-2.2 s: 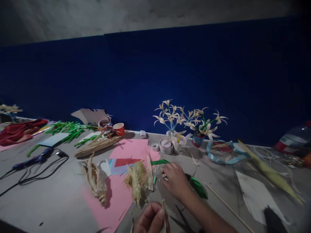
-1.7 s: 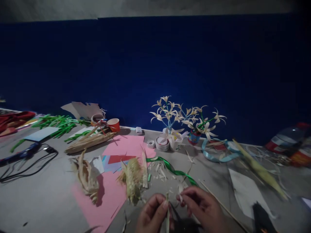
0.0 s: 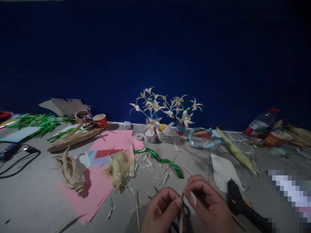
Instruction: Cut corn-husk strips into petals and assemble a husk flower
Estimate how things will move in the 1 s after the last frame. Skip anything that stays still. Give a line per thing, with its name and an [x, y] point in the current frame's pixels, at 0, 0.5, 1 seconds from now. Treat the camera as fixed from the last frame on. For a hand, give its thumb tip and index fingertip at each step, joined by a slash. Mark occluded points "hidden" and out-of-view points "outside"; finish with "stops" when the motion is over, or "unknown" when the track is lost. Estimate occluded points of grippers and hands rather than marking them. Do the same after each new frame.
right hand: [186, 192]/[189, 196] [186, 192]/[189, 196] [186, 193]/[186, 188]

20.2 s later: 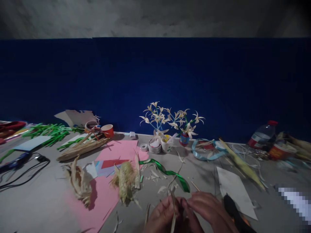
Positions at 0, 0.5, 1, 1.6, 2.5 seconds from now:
small corn-husk petal: hidden [192, 204] [188, 202] [187, 203] [185, 201]
left hand: [175, 203]/[181, 209] [177, 206]/[186, 210] [184, 211]/[193, 216] [183, 211]/[190, 218] [185, 216]/[193, 215]

